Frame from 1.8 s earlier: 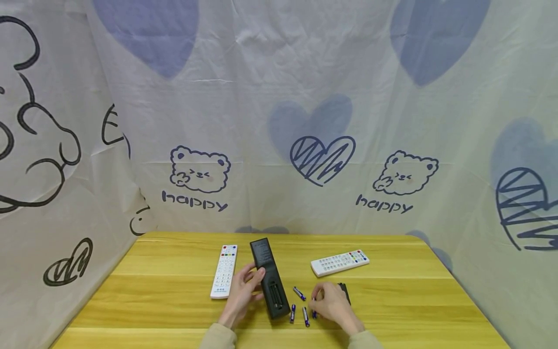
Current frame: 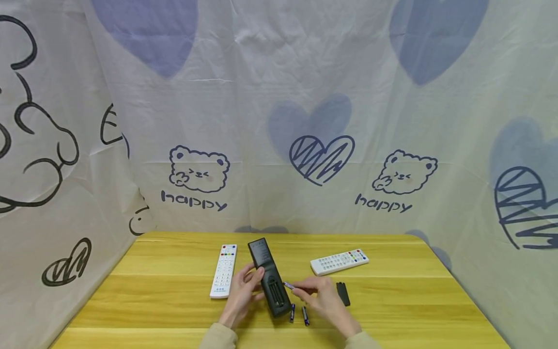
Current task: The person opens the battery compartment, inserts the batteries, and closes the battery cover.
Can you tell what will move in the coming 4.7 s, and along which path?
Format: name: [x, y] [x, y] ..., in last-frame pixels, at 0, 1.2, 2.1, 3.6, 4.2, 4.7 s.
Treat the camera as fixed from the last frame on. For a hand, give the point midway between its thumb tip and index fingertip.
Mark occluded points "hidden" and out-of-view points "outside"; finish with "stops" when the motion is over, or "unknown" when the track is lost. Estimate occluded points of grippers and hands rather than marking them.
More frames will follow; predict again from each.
blue and silver battery: [290, 287] [284, 291] [283, 292] [284, 298] stops
right hand: [289, 283] [284, 292] [286, 291] [299, 301] [297, 304] [298, 306]

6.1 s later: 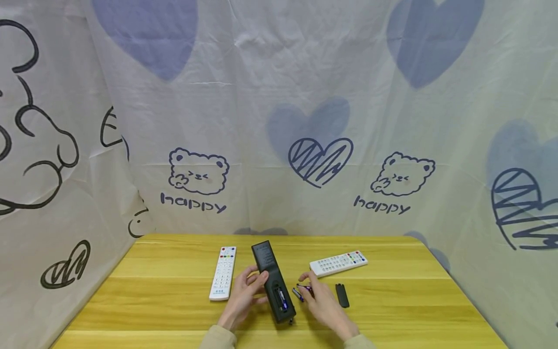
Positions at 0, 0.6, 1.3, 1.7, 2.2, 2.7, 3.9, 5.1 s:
blue and silver battery: [306, 289] [302, 279] [284, 287] [283, 290] [281, 296] [284, 303] [284, 307] [281, 303]
right hand: [295, 278] [292, 275] [280, 281] [278, 285] [277, 290] [278, 288] [285, 285] [313, 277]

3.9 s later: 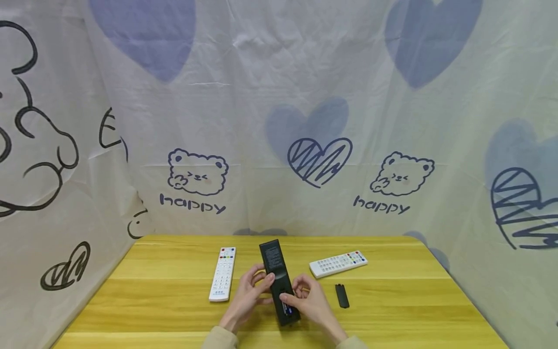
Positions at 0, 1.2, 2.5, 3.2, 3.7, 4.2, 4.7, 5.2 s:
black battery cover: [343, 296] hidden [341, 293] [341, 296] [332, 297] [310, 290] [292, 294] [287, 302]
right hand: [285, 285] [313, 278] [332, 280] [333, 288] [324, 279] [308, 273] [291, 276] [286, 283]

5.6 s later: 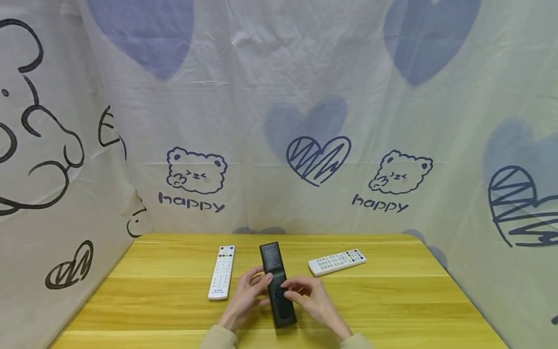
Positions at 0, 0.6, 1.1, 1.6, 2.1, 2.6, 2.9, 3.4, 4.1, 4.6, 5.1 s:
black remote control: [277, 283] [278, 284] [278, 284] [279, 283] [279, 283] [279, 282] [279, 282] [278, 280] [273, 279] [271, 278] [262, 272]
left hand: [270, 265] [272, 265] [271, 264] [272, 264] [272, 264] [271, 264] [271, 264] [271, 263] [266, 261] [262, 260] [259, 252]

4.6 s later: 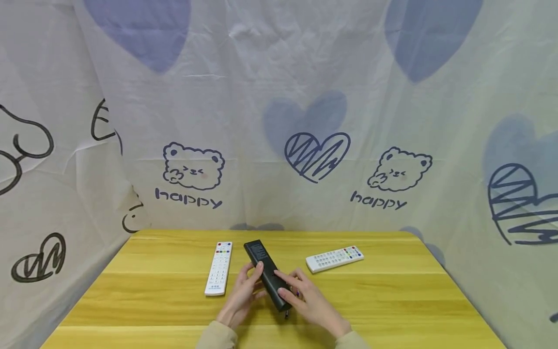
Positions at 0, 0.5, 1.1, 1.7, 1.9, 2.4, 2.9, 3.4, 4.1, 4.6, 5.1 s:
black remote control: [268, 275] [259, 273] [249, 266] [245, 267] stops
white remote control: [335, 259] [335, 259] [335, 259] [335, 259] [335, 259] [335, 259] [335, 259] [335, 259] [328, 259] [298, 256] [287, 257]
left hand: [260, 257] [256, 249] [253, 249] [251, 254] [250, 257] [247, 261] [271, 254] [314, 259] [316, 263] [292, 255] [283, 252]
right hand: [276, 274] [283, 271] [291, 270] [299, 270] [305, 269] [326, 263] [343, 261] stops

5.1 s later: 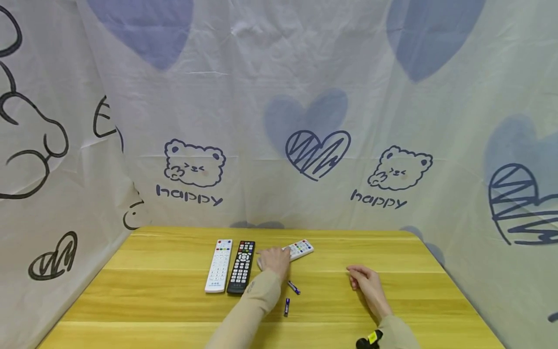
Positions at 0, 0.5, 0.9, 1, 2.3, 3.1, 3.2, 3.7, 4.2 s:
white remote control: [287, 255] [280, 259] [277, 258] [278, 256] [270, 264] [262, 266] stops
left hand: [283, 250] [278, 252] [276, 250] [276, 250] [264, 249] [257, 253] stops
right hand: [344, 264] [344, 264] [345, 264] [345, 264] [340, 265] [321, 268] [316, 268] [293, 270] [270, 273]

